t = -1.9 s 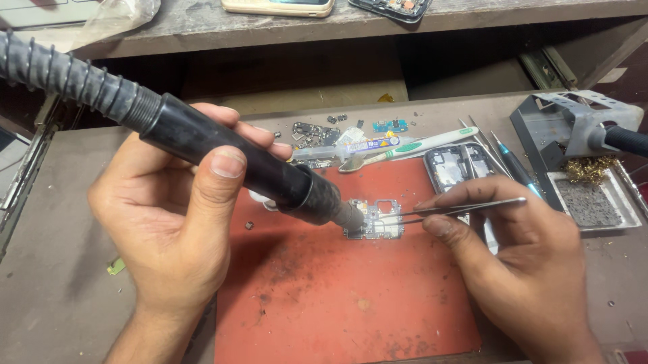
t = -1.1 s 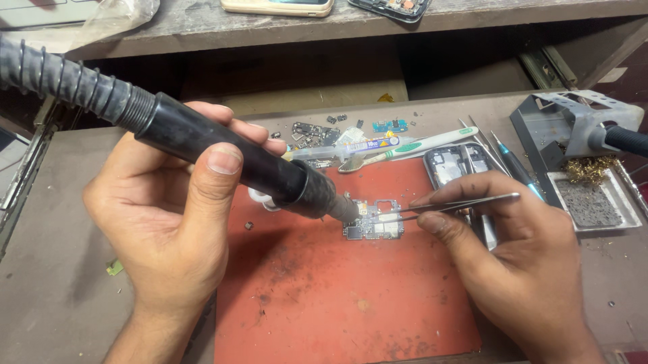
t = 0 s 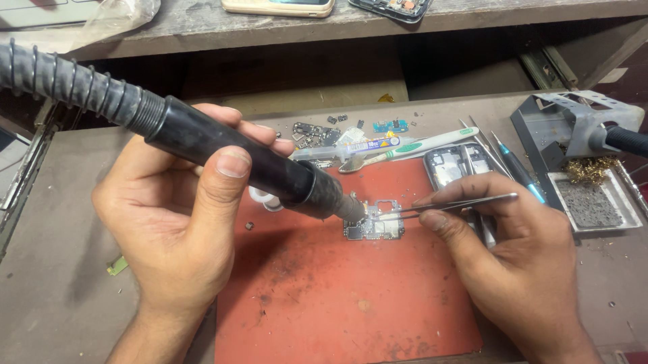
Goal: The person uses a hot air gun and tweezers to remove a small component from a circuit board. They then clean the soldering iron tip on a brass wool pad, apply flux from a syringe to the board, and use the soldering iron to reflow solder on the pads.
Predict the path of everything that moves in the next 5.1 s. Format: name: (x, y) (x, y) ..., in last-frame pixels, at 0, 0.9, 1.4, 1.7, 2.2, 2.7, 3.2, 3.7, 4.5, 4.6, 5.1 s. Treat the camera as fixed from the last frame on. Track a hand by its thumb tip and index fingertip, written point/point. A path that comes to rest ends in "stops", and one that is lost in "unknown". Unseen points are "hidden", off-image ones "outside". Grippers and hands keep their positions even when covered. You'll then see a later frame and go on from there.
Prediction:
metal tweezers: (443, 207) (442, 207) (443, 207) (442, 206) (442, 206) (441, 207) (440, 208) (441, 207) (478, 193) stops
right hand: (433, 217)/(437, 201) (432, 218)/(438, 201) (431, 217)/(439, 199) (433, 218)/(438, 200) (432, 216)/(439, 199) (432, 217)/(438, 200) (430, 217)/(439, 198) (432, 218)/(438, 198) (466, 198)/(474, 182) (467, 201)/(477, 185) (466, 206)/(478, 188)

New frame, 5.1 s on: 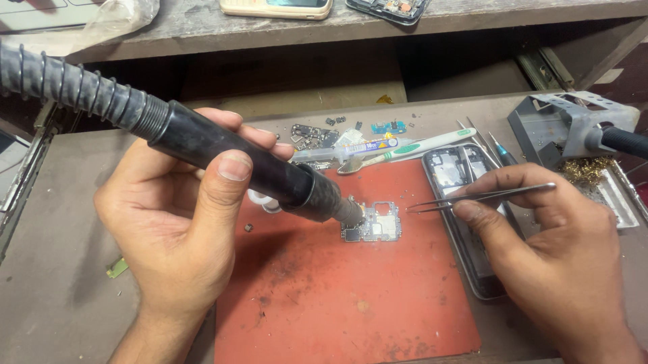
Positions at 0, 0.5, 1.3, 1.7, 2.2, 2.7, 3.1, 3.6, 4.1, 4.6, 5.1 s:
black hot air gun: (243, 164) (245, 163) (245, 165) (245, 164) (244, 164) (238, 160) (236, 158) (219, 154) stops
metal tweezers: (479, 198) (493, 193) (442, 210) (440, 210) (458, 203) (459, 202) (458, 202) (455, 204) (450, 205) (445, 206) (439, 208)
left hand: (241, 156)/(234, 132) (241, 155)/(234, 132) (239, 156)/(236, 132) (240, 155)/(236, 132) (239, 154)/(232, 131) (231, 151)/(226, 128) (230, 149)/(225, 128) (213, 141)/(209, 122) (215, 147)/(211, 126) stops
right hand: (466, 207)/(478, 189) (470, 204)/(480, 181) (432, 220)/(437, 202) (431, 221)/(437, 201) (444, 209)/(456, 193) (444, 208)/(455, 193) (444, 210)/(456, 193) (442, 211)/(454, 193) (435, 214)/(444, 194) (432, 214)/(439, 196) (427, 217)/(435, 199)

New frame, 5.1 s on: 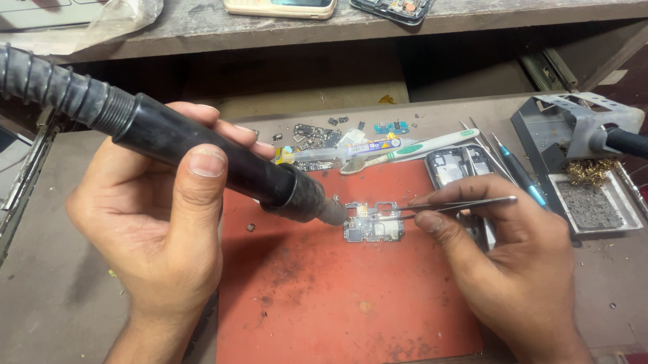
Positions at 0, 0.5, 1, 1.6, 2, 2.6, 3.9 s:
metal tweezers: (440, 208) (439, 210) (437, 212) (435, 216) (433, 218) (432, 216) (427, 217)
right hand: (427, 217)/(436, 199) (427, 219)/(435, 200) (426, 221)/(432, 203) (423, 227)/(427, 204) (420, 228)/(425, 209) (418, 231)/(427, 203) (416, 232)/(423, 205)

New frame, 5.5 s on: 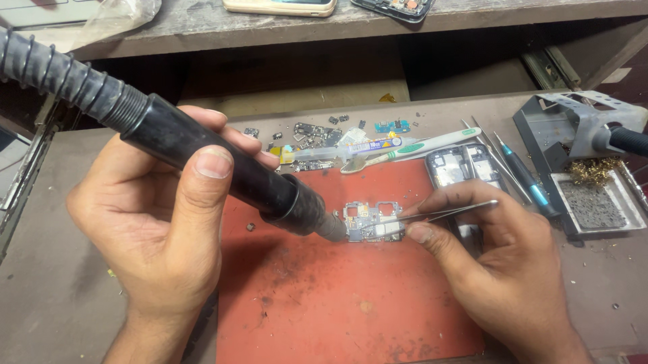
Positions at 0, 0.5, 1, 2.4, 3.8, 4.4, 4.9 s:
black hot air gun: (226, 167) (228, 167) (228, 169) (239, 170) (227, 165) stops
left hand: (221, 149)/(220, 133) (221, 150)/(221, 131) (222, 153)/(221, 133) (236, 159)/(233, 138) (221, 150)/(222, 132) stops

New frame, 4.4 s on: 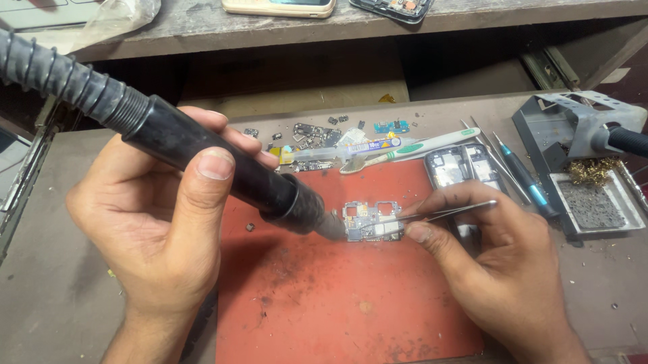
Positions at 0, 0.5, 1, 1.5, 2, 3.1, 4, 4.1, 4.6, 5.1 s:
black hot air gun: (226, 167) (224, 167) (236, 170) (240, 174) (225, 168) (226, 169) (237, 175) (232, 173) (231, 169) (224, 170)
left hand: (220, 151)/(220, 135) (218, 149)/(219, 135) (232, 158)/(230, 138) (234, 160)/(233, 138) (219, 152)/(220, 134) (220, 153)/(221, 135) (230, 160)/(232, 140) (227, 158)/(228, 139) (224, 158)/(224, 138) (221, 154)/(220, 136)

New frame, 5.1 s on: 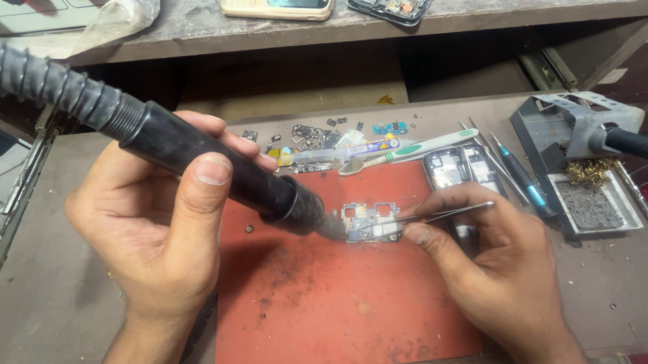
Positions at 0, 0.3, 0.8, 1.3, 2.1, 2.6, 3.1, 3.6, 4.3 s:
black hot air gun: (224, 171) (223, 170) (225, 169) (226, 170) (225, 169) (222, 169) (212, 161) (213, 163) (217, 164)
metal tweezers: (424, 216) (425, 216) (425, 216) (424, 216) (425, 216) (425, 216) (449, 210) (492, 204) (485, 189)
small dark square chip: (352, 236) (352, 236) (352, 236) (352, 236) (352, 236) (354, 235) (364, 220) (395, 210) (398, 199)
left hand: (220, 154)/(220, 137) (219, 154)/(220, 137) (221, 155)/(220, 135) (220, 153)/(221, 135) (220, 154)/(221, 136) (216, 154)/(217, 138) (206, 147)/(206, 131) (208, 148)/(211, 131) (212, 149)/(210, 133)
right hand: (415, 231)/(420, 207) (415, 231)/(420, 206) (415, 232)/(420, 207) (415, 232)/(420, 206) (415, 231)/(420, 206) (415, 231)/(420, 206) (441, 217)/(451, 192) (481, 207)/(494, 188) (474, 197)/(489, 174)

